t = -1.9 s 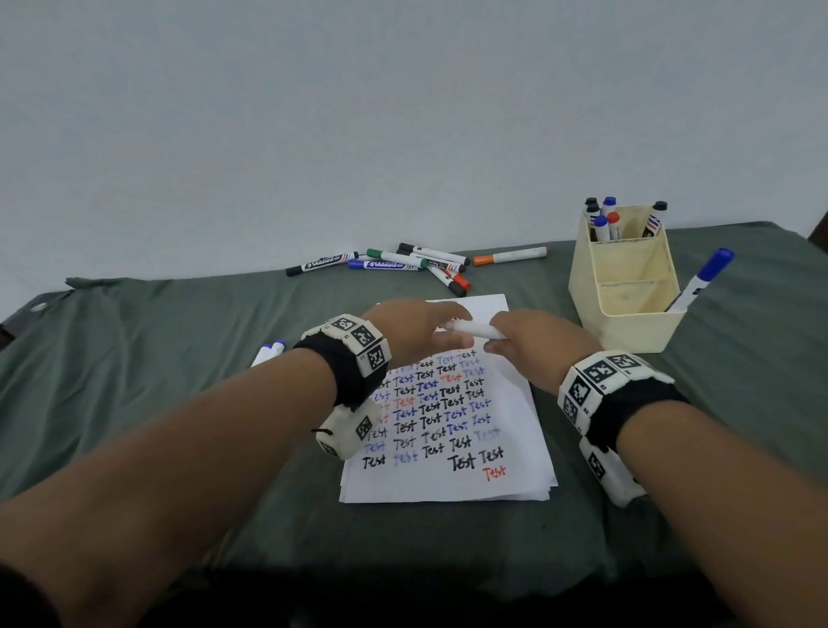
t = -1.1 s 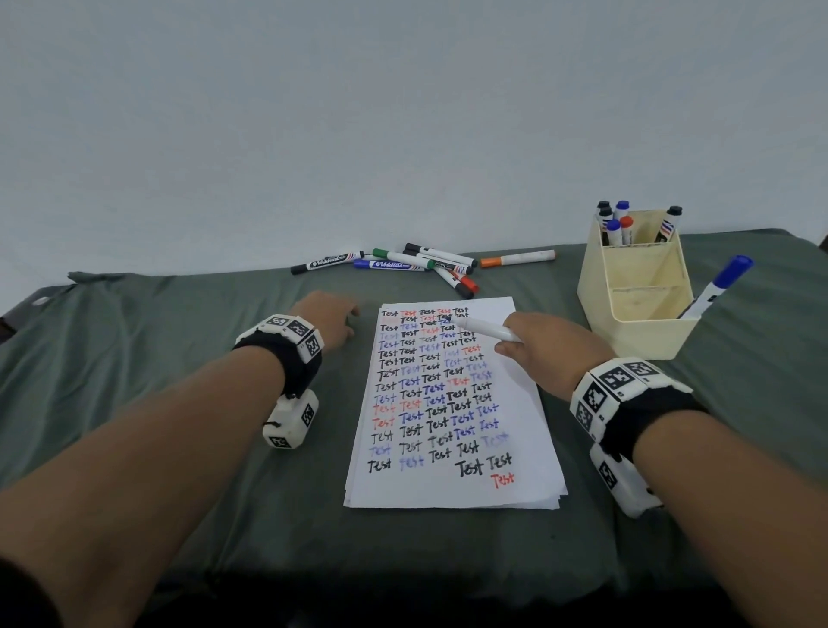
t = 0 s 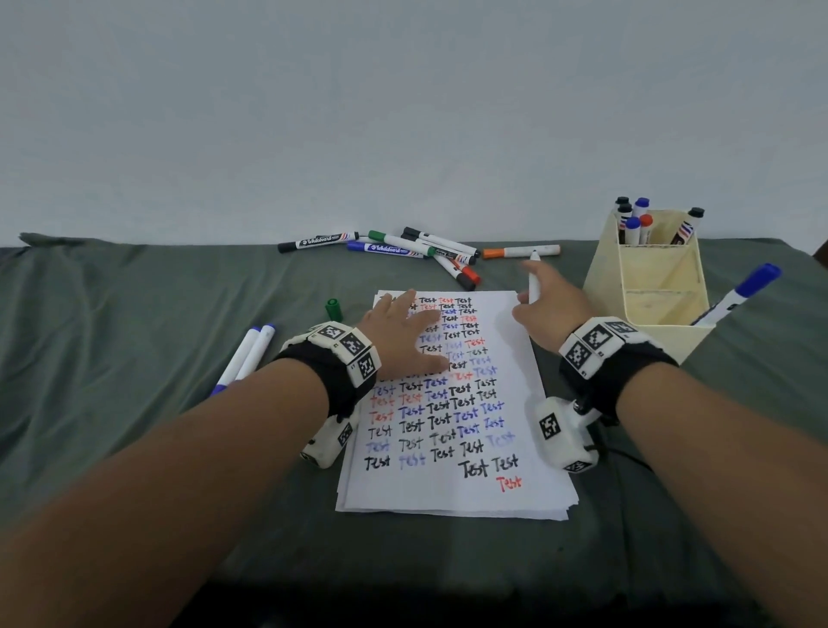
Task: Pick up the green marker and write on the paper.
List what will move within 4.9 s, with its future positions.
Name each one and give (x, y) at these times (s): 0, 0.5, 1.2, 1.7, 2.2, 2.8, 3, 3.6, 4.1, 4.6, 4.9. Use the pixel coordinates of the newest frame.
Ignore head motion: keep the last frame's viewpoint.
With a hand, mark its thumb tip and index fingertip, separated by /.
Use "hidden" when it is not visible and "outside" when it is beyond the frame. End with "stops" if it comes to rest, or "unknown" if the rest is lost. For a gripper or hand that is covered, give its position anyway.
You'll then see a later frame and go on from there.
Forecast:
white marker with green end: (534, 282) (501, 271) (499, 276) (518, 236) (510, 266) (505, 267) (509, 263) (512, 262) (514, 263) (513, 261) (512, 272)
right hand: (522, 304)/(526, 259) (496, 296)/(487, 256) (499, 302)/(483, 260) (502, 236)/(501, 240) (482, 282)/(486, 284) (483, 283)/(485, 285) (487, 281)/(489, 283) (493, 282)/(493, 286) (497, 281)/(496, 283) (495, 279)/(494, 280) (478, 286)/(486, 280)

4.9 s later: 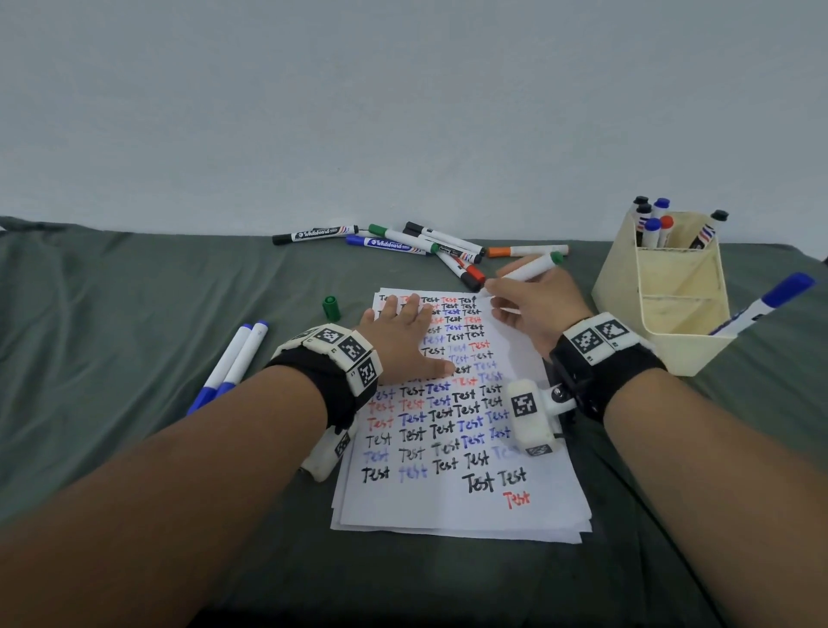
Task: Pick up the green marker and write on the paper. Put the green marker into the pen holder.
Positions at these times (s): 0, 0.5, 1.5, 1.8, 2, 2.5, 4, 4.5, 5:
white marker with green end: (523, 273) (505, 304) (481, 306) (486, 307) (485, 311) (381, 299) hidden hidden hidden
green marker cap: (331, 308) (331, 308) (427, 299) (442, 301) (442, 305) (346, 304) hidden hidden hidden
black marker with printed label: (316, 234) (316, 234) (316, 234) (316, 234) (316, 234) (316, 234) (316, 234) (316, 234) (334, 236)
left hand: (451, 367)/(428, 304) (450, 362)/(432, 309) (424, 302)/(425, 299) (436, 301)/(436, 304) (435, 306)/(432, 308) (354, 303)/(356, 303) (352, 293)/(333, 261) (353, 260)/(328, 232) (310, 260)/(302, 244)
right hand: (485, 287)/(495, 281) (519, 302)/(505, 295) (501, 311)/(496, 301) (504, 312)/(496, 301) (497, 316)/(492, 302) (463, 330)/(469, 302) (491, 346)/(501, 311) (491, 344)/(501, 314) (488, 339)/(502, 309)

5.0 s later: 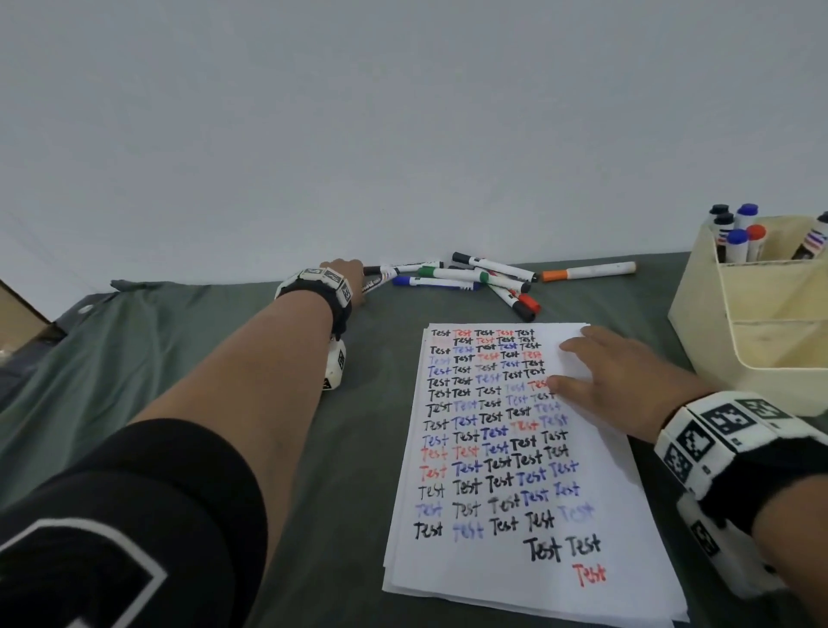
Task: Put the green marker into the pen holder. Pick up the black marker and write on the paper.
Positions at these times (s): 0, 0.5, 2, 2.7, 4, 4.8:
black marker with printed label: (376, 280) (452, 273) (548, 369) (573, 319) (590, 322) (596, 320)
left hand: (361, 298)/(353, 284) (423, 276)/(414, 278) (373, 367)/(380, 352) (494, 433)/(477, 355) (501, 437)/(480, 356) (501, 437)/(480, 356)
right hand: (546, 375)/(560, 339) (549, 365)/(565, 310) (554, 351)/(563, 351) (559, 354)/(541, 307) (564, 311)/(567, 313) (574, 307)/(575, 312)

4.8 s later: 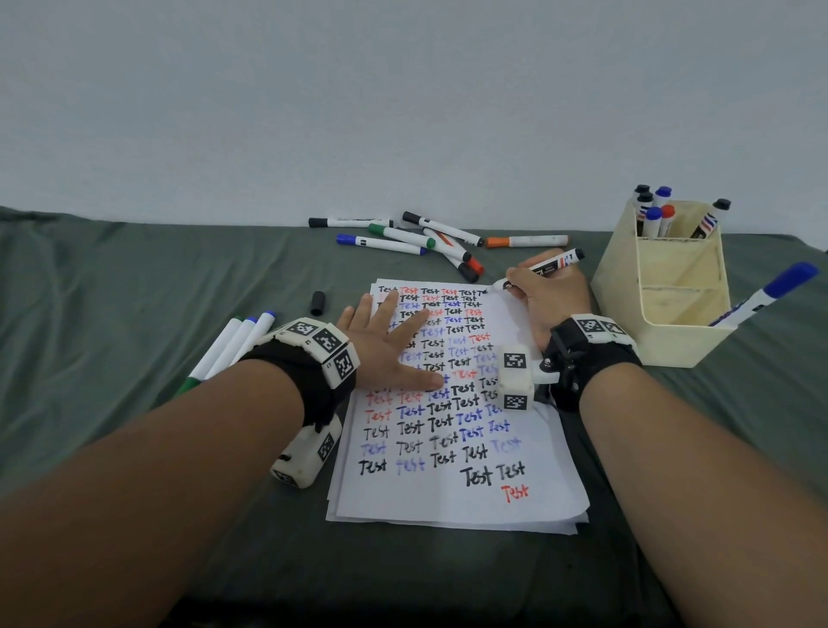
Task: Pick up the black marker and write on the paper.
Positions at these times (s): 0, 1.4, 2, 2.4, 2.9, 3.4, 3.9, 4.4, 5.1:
black marker with printed label: (541, 269) (555, 266) (529, 304) (513, 301) (507, 303) (499, 305) (511, 300) (498, 310) (667, 157)
black marker cap: (317, 303) (317, 303) (317, 303) (352, 294) (399, 283) (433, 288) (457, 291) (446, 316) (615, 205)
left hand: (443, 384)/(426, 312) (442, 384)/(426, 311) (445, 383)/(428, 313) (334, 304)/(335, 283) (398, 278)/(381, 270) (429, 284)/(414, 277) (453, 277)/(443, 287) (419, 382)/(397, 309) (426, 380)/(397, 308)
right hand: (515, 271)/(515, 276) (525, 263)/(533, 266) (529, 296)/(525, 291) (513, 308)/(521, 293) (513, 309)/(505, 294) (512, 313)/(504, 298) (515, 304)/(509, 294) (508, 308)/(522, 301) (684, 131)/(734, 52)

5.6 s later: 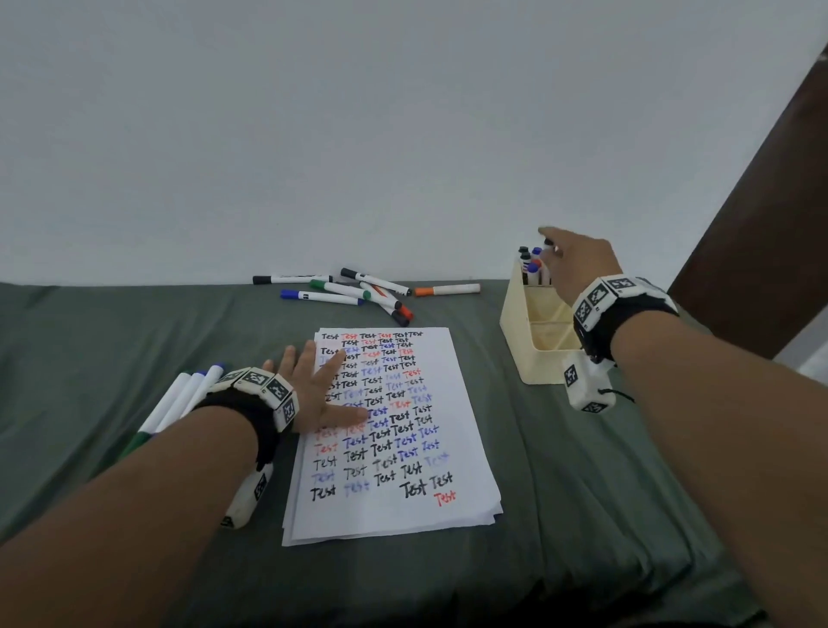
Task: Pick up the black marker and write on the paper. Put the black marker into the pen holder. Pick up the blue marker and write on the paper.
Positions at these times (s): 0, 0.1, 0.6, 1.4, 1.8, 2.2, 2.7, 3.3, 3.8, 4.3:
black marker with printed label: (551, 249) (550, 253) (544, 273) stops
white marker with blue end: (321, 297) (321, 297) (321, 297) (321, 297) (329, 312) (375, 319) (398, 336) (404, 330) (412, 310) (426, 304)
blue marker cap: (288, 294) (288, 294) (288, 294) hidden hidden hidden hidden (268, 349) (266, 351) (264, 354)
left hand: (366, 413)/(339, 353) (367, 414)/(339, 353) (367, 414)/(339, 353) (339, 320)/(310, 301) (309, 315)/(297, 305) (348, 320)/(347, 318) (381, 349)/(380, 320) (269, 359)/(278, 338) (339, 358)/(326, 321) (383, 410)/(362, 348)
right hand: (552, 246)/(541, 229) (554, 262)/(542, 264) (462, 292)/(462, 251) (407, 374)/(419, 338) (404, 368)/(418, 333) (410, 349)/(412, 303) (417, 350)/(422, 350) (420, 342)/(425, 343) (425, 332)/(413, 307) (432, 331)/(411, 294)

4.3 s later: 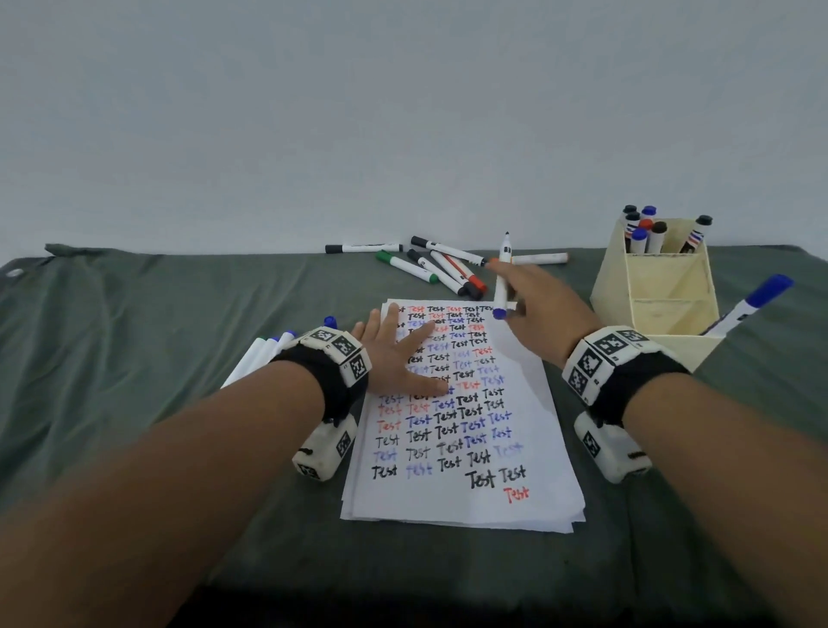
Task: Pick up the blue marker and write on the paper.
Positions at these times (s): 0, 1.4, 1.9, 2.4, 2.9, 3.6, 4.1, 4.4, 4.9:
white marker with blue end: (502, 274) (534, 287) (539, 287) (538, 287) (538, 287) (547, 286) stops
right hand: (508, 306)/(486, 264) (502, 290)/(508, 290) (509, 291)/(514, 290) (506, 291)/(512, 292) (507, 293)/(512, 292) (516, 290)/(519, 290) (518, 281)/(526, 285) (507, 290)/(524, 294) (512, 291)/(527, 289)

